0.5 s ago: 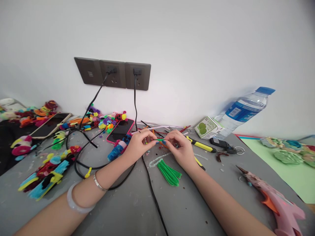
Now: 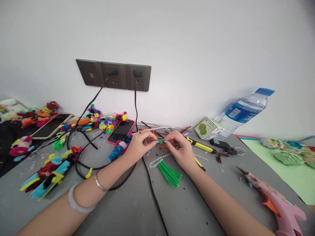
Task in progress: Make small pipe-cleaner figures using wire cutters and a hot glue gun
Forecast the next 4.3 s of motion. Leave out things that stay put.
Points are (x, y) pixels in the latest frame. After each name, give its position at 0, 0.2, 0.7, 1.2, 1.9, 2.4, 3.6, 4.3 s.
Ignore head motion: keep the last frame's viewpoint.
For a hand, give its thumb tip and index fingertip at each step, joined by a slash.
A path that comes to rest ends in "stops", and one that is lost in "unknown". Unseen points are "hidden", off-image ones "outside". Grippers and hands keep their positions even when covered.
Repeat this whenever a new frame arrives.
short green pipe cleaner: (160, 141) (160, 141) (161, 141) (161, 141) (163, 139) (164, 139) (165, 136) (168, 141)
left hand: (157, 142)/(156, 142) (157, 142)/(155, 143) (157, 141)/(156, 143) (157, 142)/(157, 141) (160, 149)/(159, 150) (159, 148)/(161, 150) (157, 143)/(159, 137) (161, 155)/(159, 154)

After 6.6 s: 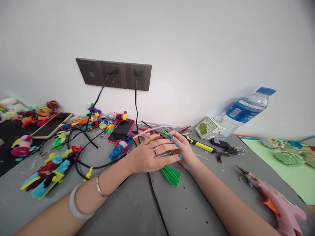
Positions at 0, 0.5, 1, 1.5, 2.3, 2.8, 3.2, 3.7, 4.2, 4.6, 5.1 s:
short green pipe cleaner: (166, 133) (165, 134) (159, 140) (159, 139) (161, 147) (160, 142) stops
short green pipe cleaner: hidden hidden hidden hidden (169, 139) (163, 143) (162, 142) (161, 144) (163, 142) stops
left hand: (164, 157)/(178, 158) (156, 140)/(157, 139) (158, 141)/(157, 140) (155, 139)/(157, 139) (157, 145)/(161, 145) (157, 143)/(160, 140) (157, 143)/(160, 139) (158, 144)/(161, 141) (157, 141)/(158, 140) (157, 139)/(156, 138) (157, 139)/(156, 138)
right hand: (170, 135)/(170, 136) (169, 136)/(168, 138) (164, 140)/(164, 143) (165, 155)/(169, 160) (172, 139)/(171, 140) (163, 140)/(166, 144) (163, 140)/(165, 144) (161, 141)/(164, 145) (164, 141)/(163, 141) stops

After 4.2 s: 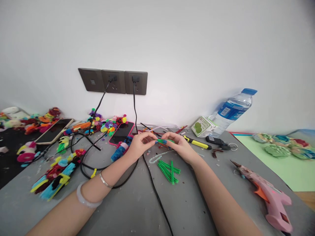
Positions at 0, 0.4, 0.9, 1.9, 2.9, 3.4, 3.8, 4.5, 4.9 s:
short green pipe cleaner: (160, 141) (159, 140) (159, 140) (161, 151) stops
short green pipe cleaner: (162, 142) (161, 140) (161, 141) (166, 138) (157, 138) (156, 137) (156, 137) (160, 142) (160, 141)
left hand: (156, 141)/(157, 140) (156, 139)/(155, 138) (156, 139)/(155, 138) (158, 145)/(159, 142) (156, 136)/(155, 140) (156, 137)/(154, 139) (157, 139)/(155, 142) (159, 147)/(157, 150) (159, 145)/(158, 143)

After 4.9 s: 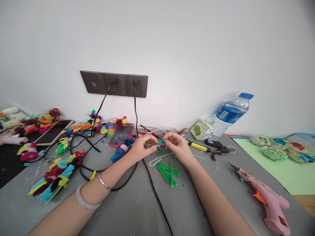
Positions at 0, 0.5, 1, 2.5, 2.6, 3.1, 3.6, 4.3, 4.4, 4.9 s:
pink hot glue gun: (267, 196) (267, 196) (267, 196) (267, 196) (267, 196) (276, 187) (195, 134) (190, 143) stops
left hand: (159, 147)/(158, 145) (155, 143)/(157, 143) (154, 141)/(156, 140) (157, 144)/(155, 144) (157, 144)/(155, 144) (158, 145)/(156, 144) (155, 142)/(154, 142) (157, 143)/(155, 142) stops

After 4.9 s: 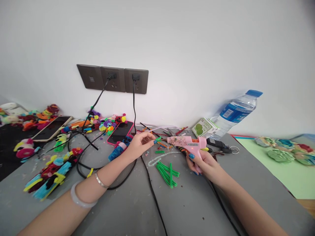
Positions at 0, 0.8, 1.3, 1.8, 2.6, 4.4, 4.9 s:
pink hot glue gun: (190, 144) (189, 145) (190, 144) (189, 144) (189, 145) (300, 198) (284, 200)
right hand: (189, 153)/(195, 171) (189, 155)/(197, 173) (191, 154)/(197, 173) (189, 154)/(197, 173) (190, 156)/(197, 174) (273, 191)/(274, 202) unknown

